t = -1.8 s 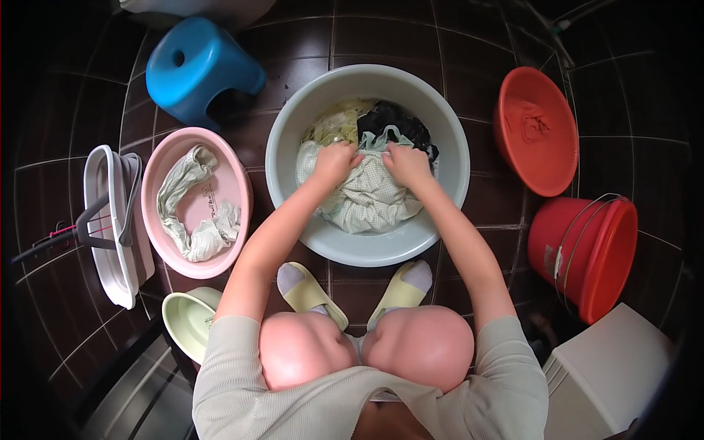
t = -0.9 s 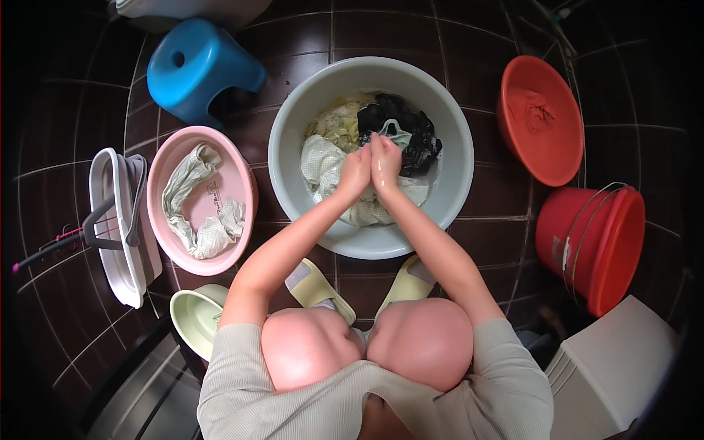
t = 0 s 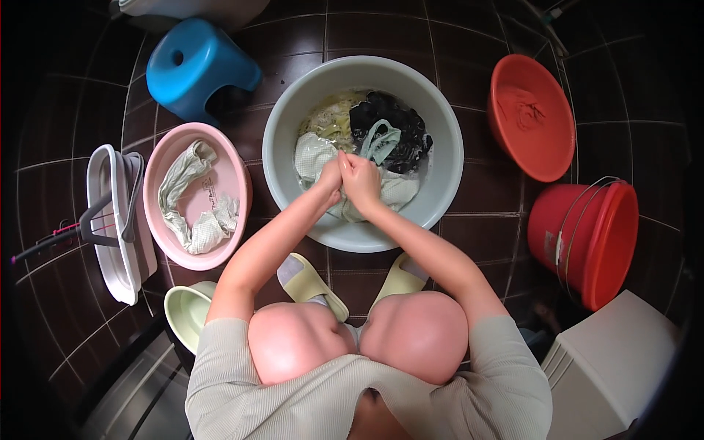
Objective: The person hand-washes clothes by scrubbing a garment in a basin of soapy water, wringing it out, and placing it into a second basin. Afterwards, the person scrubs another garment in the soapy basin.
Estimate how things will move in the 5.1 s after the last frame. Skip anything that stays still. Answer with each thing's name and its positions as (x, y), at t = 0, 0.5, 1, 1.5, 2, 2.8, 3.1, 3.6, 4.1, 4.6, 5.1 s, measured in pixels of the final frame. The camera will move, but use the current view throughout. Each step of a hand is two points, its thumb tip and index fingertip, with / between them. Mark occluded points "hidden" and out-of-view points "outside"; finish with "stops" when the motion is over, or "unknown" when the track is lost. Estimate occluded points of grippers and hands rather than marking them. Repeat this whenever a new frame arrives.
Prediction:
pale green checked garment: (352, 181) (369, 182) (374, 169) (367, 181) (362, 175) (372, 168) (366, 160) (373, 172) (369, 178) (367, 175) (362, 165)
left hand: (345, 157)/(357, 163) (352, 178)/(351, 165) (314, 154)/(328, 147) (347, 161)/(340, 158) (353, 130)/(369, 144) (327, 155)/(332, 130) (332, 152)/(342, 133) (334, 158)/(333, 161) (355, 165)/(362, 139) (337, 143)/(333, 137) (349, 130)/(347, 133)
right hand: (341, 153)/(343, 165) (400, 165)/(410, 162) (417, 166)/(414, 140) (379, 163)/(388, 154) (352, 145)/(359, 152) (401, 144)/(408, 129) (398, 147)/(398, 132) (415, 151)/(412, 157) (369, 164)/(377, 145) (367, 133)/(381, 139) (367, 130)/(376, 135)

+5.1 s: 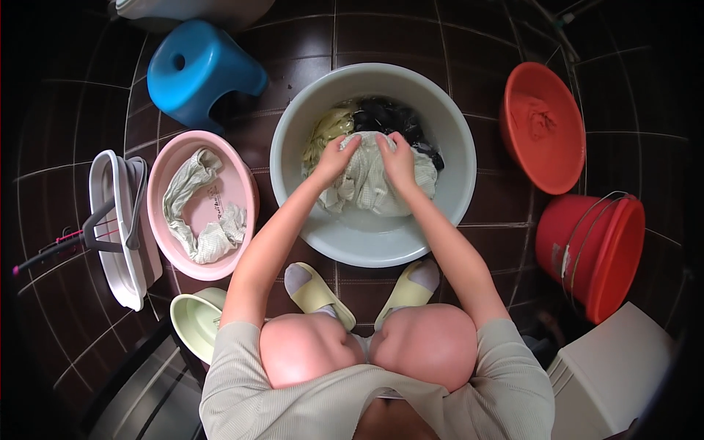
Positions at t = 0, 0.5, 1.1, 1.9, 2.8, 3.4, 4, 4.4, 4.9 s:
pale green checked garment: (370, 176) (389, 188) (372, 182) (372, 170) (382, 174) (389, 185) (378, 190) (376, 190) (379, 185)
left hand: (357, 139)/(355, 142) (362, 142)/(371, 158) (365, 148)/(371, 153) (335, 158)/(332, 148) (351, 150)/(347, 144) (362, 147)/(365, 166) (364, 169)/(363, 171) (361, 184)/(375, 161) (372, 187)/(379, 175)
right hand: (376, 140)/(385, 145) (368, 148)/(366, 155) (387, 150)/(383, 152) (425, 170)/(434, 156) (381, 143)/(390, 144) (368, 159)/(368, 169) (400, 139)/(393, 142) (408, 176)/(408, 167) (429, 171)/(422, 157)

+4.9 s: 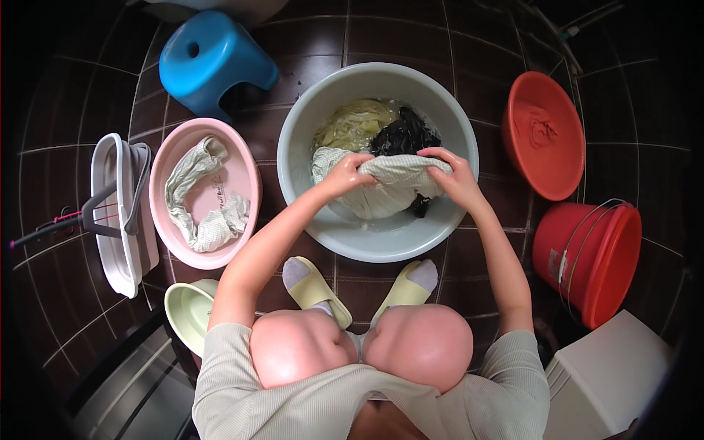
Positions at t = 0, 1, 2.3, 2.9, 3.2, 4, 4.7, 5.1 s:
pale green checked garment: (380, 181) (353, 174) (371, 174) (371, 180) (355, 181) (373, 174) (384, 186) (377, 188)
left hand: (372, 184)/(379, 173) (378, 131)/(373, 136) (371, 143)/(360, 146) (374, 142)/(373, 138) (395, 133)/(393, 153) (351, 160)/(349, 140) (367, 181)/(363, 172) (367, 155)/(357, 152)
right hand: (429, 169)/(423, 156) (380, 146)/(391, 147) (405, 150)/(412, 144) (401, 138)/(409, 130) (395, 140)/(397, 149) (402, 126)/(401, 130) (401, 167)/(404, 169) (379, 154)/(390, 156)

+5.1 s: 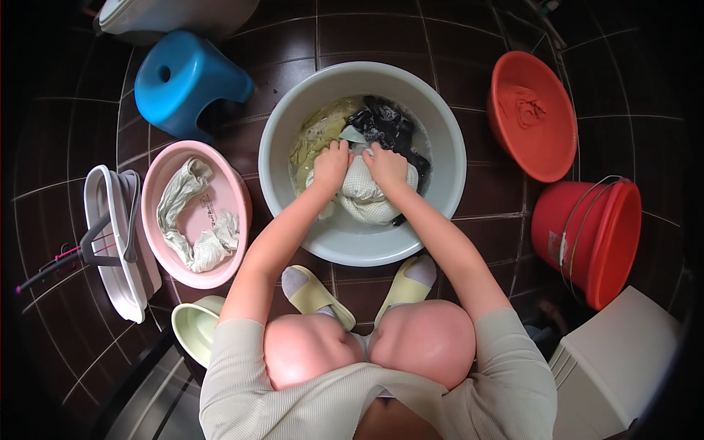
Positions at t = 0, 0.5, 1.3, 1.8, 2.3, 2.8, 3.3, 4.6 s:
pale green checked garment: (365, 187) (351, 190) (354, 181) (346, 188) (340, 182) (342, 183) (357, 164) (337, 183)
black garment: (389, 130) (389, 130) (389, 130) (389, 130) (394, 151) (387, 127) stops
left hand: (352, 155)/(341, 153) (359, 127)/(365, 143) (351, 129)/(351, 140) (345, 194)/(352, 171) (331, 168)/(331, 154) (323, 170)/(332, 165) (321, 181)/(323, 166) (286, 193)/(283, 194)
right hand: (364, 153)/(375, 153) (359, 139)/(361, 151) (359, 115)/(354, 132) (355, 184)/(360, 176) (370, 183)/(368, 169) (364, 171)/(354, 152) (434, 132)/(440, 129) (381, 218)/(379, 188)

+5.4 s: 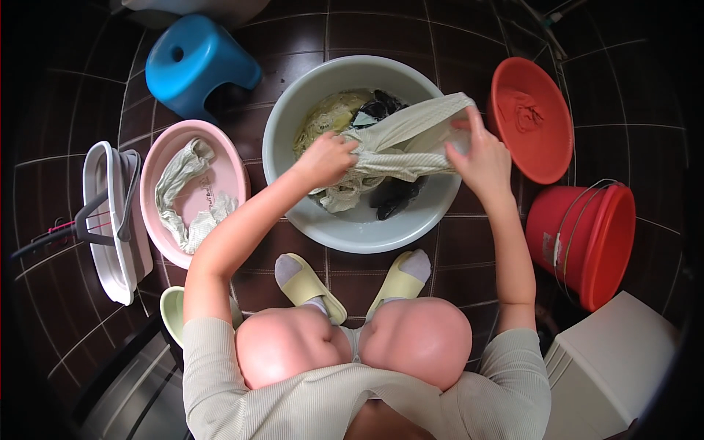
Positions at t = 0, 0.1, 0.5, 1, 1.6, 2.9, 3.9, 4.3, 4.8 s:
pale green checked garment: (385, 152) (385, 147) (368, 163) (359, 170) (370, 153) (365, 164) (364, 174) (348, 171) (351, 170)
left hand: (344, 167)/(350, 163) (326, 170)/(329, 167) (290, 167)/(284, 162) (309, 198)/(322, 166) (270, 142)/(265, 134) (318, 159)/(311, 151) (350, 141)/(341, 142) (370, 138)/(382, 147) (353, 146)/(364, 150)
right hand: (452, 145)/(466, 109) (459, 136)/(476, 101) (442, 160)/(455, 138) (405, 172)/(399, 155) (480, 112)/(482, 112) (410, 137)/(401, 134) (368, 134)/(383, 137) (368, 124)/(377, 135) (349, 141)/(350, 147)

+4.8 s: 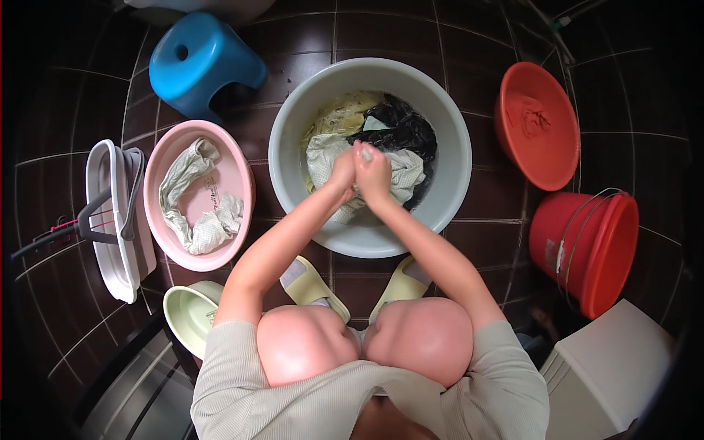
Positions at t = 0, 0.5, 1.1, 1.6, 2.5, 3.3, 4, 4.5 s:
left hand: (360, 148)/(371, 152) (355, 137)/(354, 139) (350, 155)/(349, 153) (374, 138)/(382, 149) (352, 165)/(352, 155) (360, 154)/(345, 155) (355, 129)/(357, 136) (376, 142)/(377, 158)
right hand: (357, 144)/(357, 149) (378, 137)/(389, 143) (373, 155)/(376, 148) (375, 131)/(378, 141) (367, 169)/(367, 146) (381, 151)/(390, 148) (359, 148)/(367, 147) (378, 131)/(371, 142)

